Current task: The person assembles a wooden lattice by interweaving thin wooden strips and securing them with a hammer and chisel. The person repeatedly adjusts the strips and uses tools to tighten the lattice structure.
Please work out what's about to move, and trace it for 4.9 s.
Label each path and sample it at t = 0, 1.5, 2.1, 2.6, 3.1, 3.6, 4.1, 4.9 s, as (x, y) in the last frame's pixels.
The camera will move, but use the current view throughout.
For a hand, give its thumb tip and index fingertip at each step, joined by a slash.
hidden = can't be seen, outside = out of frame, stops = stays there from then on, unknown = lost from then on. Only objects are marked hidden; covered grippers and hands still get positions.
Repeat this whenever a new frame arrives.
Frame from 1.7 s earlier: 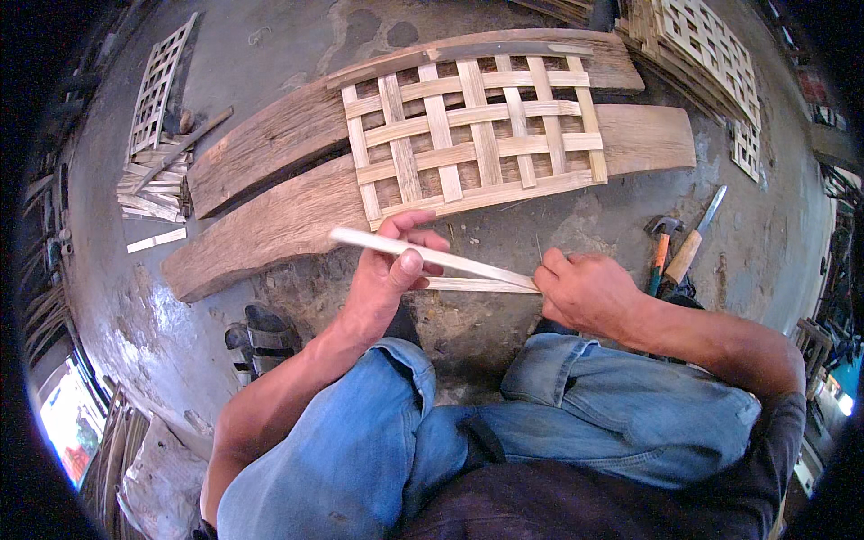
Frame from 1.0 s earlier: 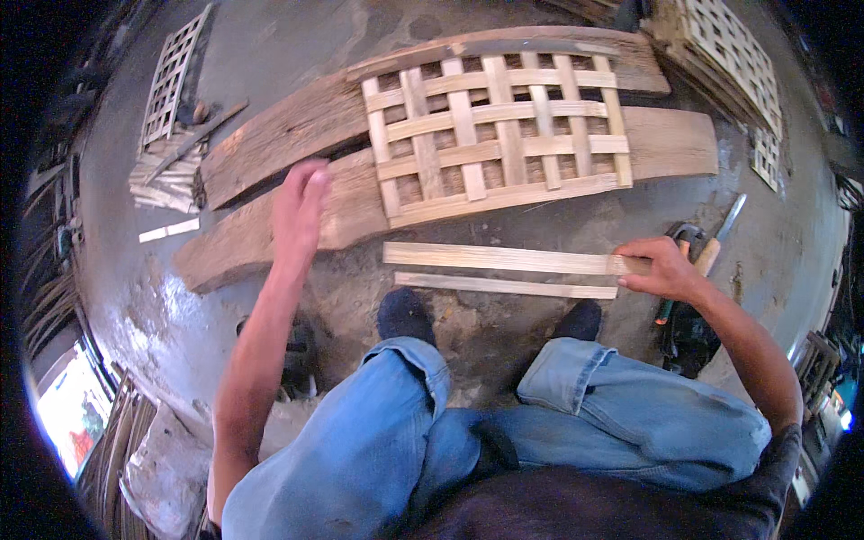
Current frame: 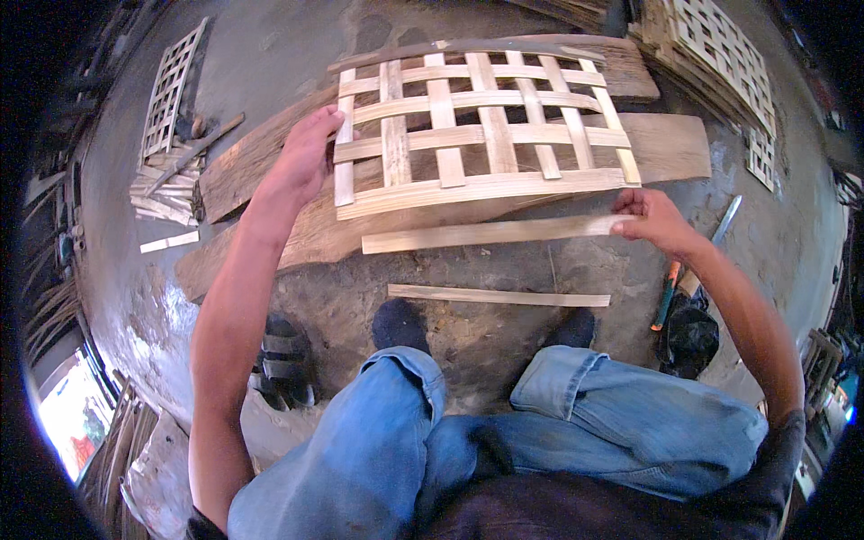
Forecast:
pale bamboo strip: (497, 232) (492, 210) (489, 203) (500, 198) stops
left hand: (338, 113)/(354, 110) (354, 147)/(353, 129) (354, 134)/(352, 116) (348, 154)/(340, 132) (368, 230)/(366, 198) (355, 227)/(349, 214) (351, 205)/(348, 201) (365, 209)/(358, 202)
right hand: (620, 226)/(613, 209) (623, 172)/(619, 159) (616, 168)/(615, 156) (622, 165)/(619, 154) stops

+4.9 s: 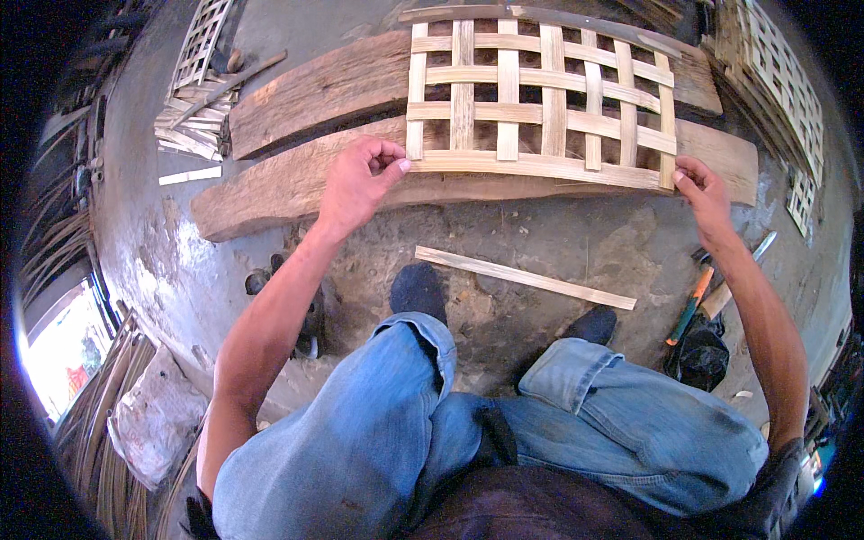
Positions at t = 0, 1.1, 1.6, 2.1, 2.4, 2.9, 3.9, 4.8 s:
bamboo strip with one dark side: (528, 278) (528, 278) (528, 278) (528, 278) (524, 277) (532, 278) (547, 209) (549, 151)
left hand: (404, 165)/(398, 156) (385, 175)/(389, 152) (380, 172)/(383, 150) (375, 218)/(378, 200) (401, 271)/(409, 253) (421, 263)/(429, 250) (417, 221)/(415, 194) (405, 163)/(402, 141)
right hand: (674, 174)/(673, 163) (664, 174)/(663, 160) (663, 175)/(661, 160) (655, 252)/(657, 241) (642, 328)/(638, 309) (629, 312)/(631, 294) (695, 228)/(695, 216) (680, 189)/(685, 168)

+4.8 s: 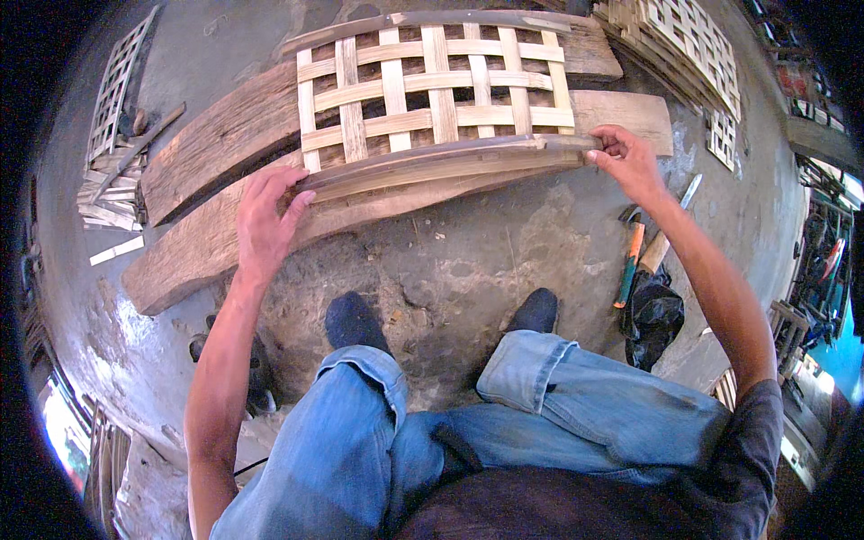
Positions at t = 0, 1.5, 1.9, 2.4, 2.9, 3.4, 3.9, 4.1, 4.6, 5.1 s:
bamboo strip with one dark side: (448, 153) (447, 158) (450, 158) (446, 145) (448, 154) (450, 158) (448, 140) (448, 142) (458, 251) (460, 272)
left hand: (308, 197)/(301, 175) (308, 210)/(302, 180) (313, 212)/(306, 183) (300, 194)/(295, 168) (305, 198)/(303, 173) (310, 201)/(306, 179) (303, 183)/(298, 158) (303, 182)/(299, 158) (320, 287)/(324, 278) (315, 222)/(312, 187)
right hand: (590, 158)/(592, 137) (583, 166)/(582, 138) (585, 161)/(584, 136) (589, 153)/(589, 130) (590, 158)/(589, 136) (594, 162)/(593, 141) (598, 151)/(598, 132) (599, 150)/(599, 127) (589, 234)/(588, 220) (581, 164)/(584, 132)

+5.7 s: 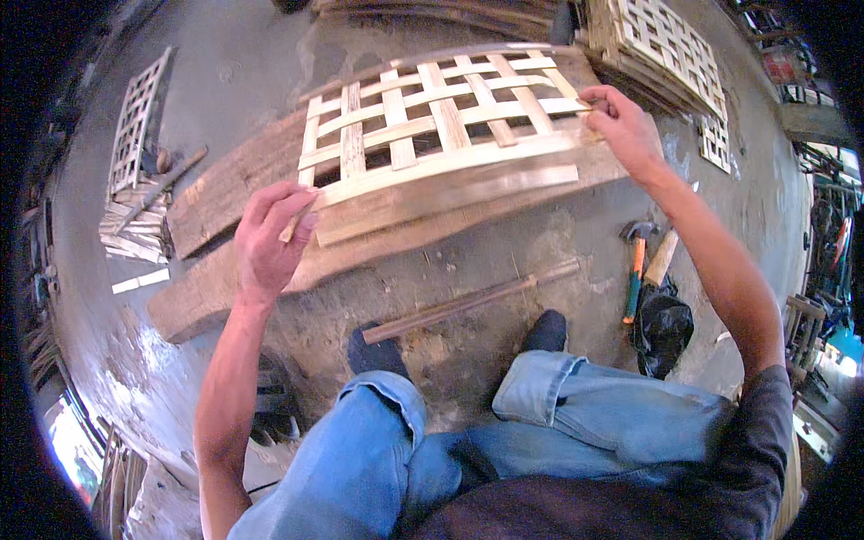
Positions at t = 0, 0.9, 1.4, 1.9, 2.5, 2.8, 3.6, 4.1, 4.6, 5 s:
woven bamboo lattice panel: (443, 119) (433, 41) (432, 41) (427, 42) (442, 24) (426, 35) (410, 44) (421, 40) stops
long knife with wooden handle: (671, 236) (671, 236) (678, 239) (673, 139) (248, 58) (221, 82) (295, 39) (358, 11) (417, 5) outside
left hand: (311, 208)/(310, 190) (244, 52)/(243, 37) (245, 67)/(246, 58) (268, 66)/(269, 53) (281, 64)/(282, 55) (280, 66)/(280, 57) (268, 52)/(268, 37) (268, 50)/(268, 38) (263, 52)/(266, 39) (261, 54)/(265, 39)
right hand: (588, 116)/(584, 103) (630, 4)/(612, 20) (649, 243)/(670, 246) (664, 196)/(681, 172) (402, 173)/(401, 42) (382, 196)/(346, 56) (467, 172)/(449, 40) (498, 166)/(491, 38) (554, 156)/(548, 40) (578, 140)/(585, 39)

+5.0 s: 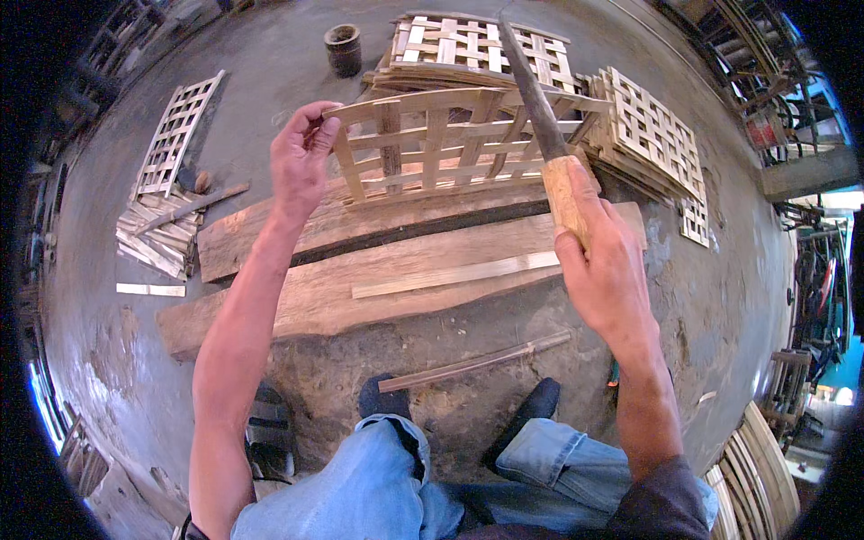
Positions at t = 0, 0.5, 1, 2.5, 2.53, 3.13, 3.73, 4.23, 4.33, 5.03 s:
woven bamboo lattice panel: (462, 140) (460, 144) (462, 141) (446, 147) (444, 147) (446, 138) (462, 142) (466, 143) (465, 141) (488, 240)
long knife with wooden handle: (555, 154) (582, 148) (585, 154) (459, 166) (458, 160) (450, 156) (561, 148) (616, 158) (626, 157) (628, 215)
left hand: (333, 122)/(337, 108) (328, 123)/(331, 109) (327, 124)/(330, 110) (340, 128)/(341, 118) (339, 128)/(340, 117) (343, 124)/(343, 112) (332, 130)/(333, 122) (328, 138)/(328, 126) (328, 138)/(328, 129) (367, 320)/(369, 312)
right hand: (573, 232)/(584, 159) (588, 232)/(601, 164) (594, 225)/(609, 162) (492, 237)/(501, 163) (489, 237)/(496, 161) (479, 232)/(489, 158) (564, 210)/(589, 155) (602, 207)/(634, 168) (608, 205)/(643, 169) (624, 240)/(606, 228)

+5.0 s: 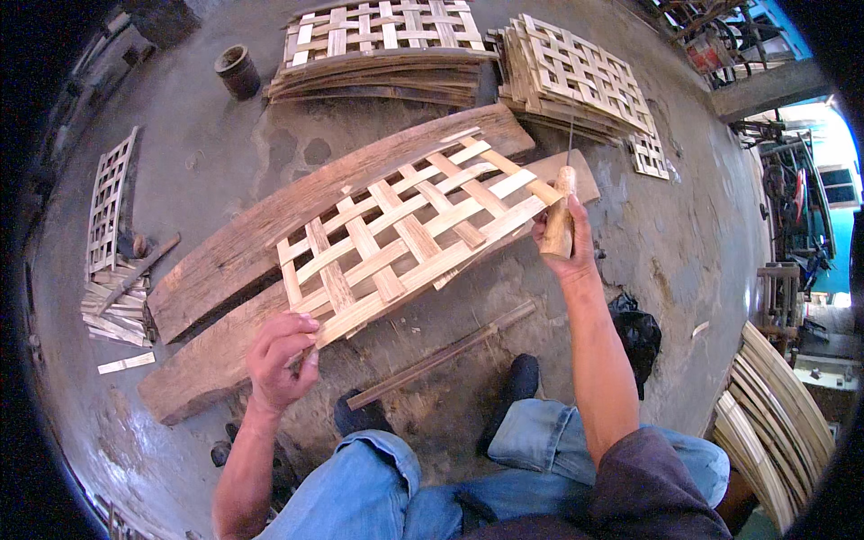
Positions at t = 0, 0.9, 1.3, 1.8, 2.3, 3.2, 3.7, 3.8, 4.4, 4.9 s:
woven bamboo lattice panel: (412, 232) (415, 237) (415, 237) (404, 237) (401, 235) (392, 226) (396, 211) (385, 217) stops
long knife with wooden handle: (568, 167) (574, 174) (574, 174) (617, 194) (612, 240) (600, 256) stops
left hand: (310, 347)/(307, 340) (322, 358)/(325, 352) (321, 359)/(323, 353) (330, 352)/(337, 346) (313, 346)/(317, 339) (273, 308)/(265, 291) (277, 274)/(268, 256) (290, 269)/(277, 251) stops
right hand: (570, 196)/(549, 185) (566, 214)/(552, 193) (564, 212)/(551, 195) (595, 212)/(603, 213) (607, 230)/(620, 231) (508, 255)/(510, 252) (521, 222)/(517, 220) stops

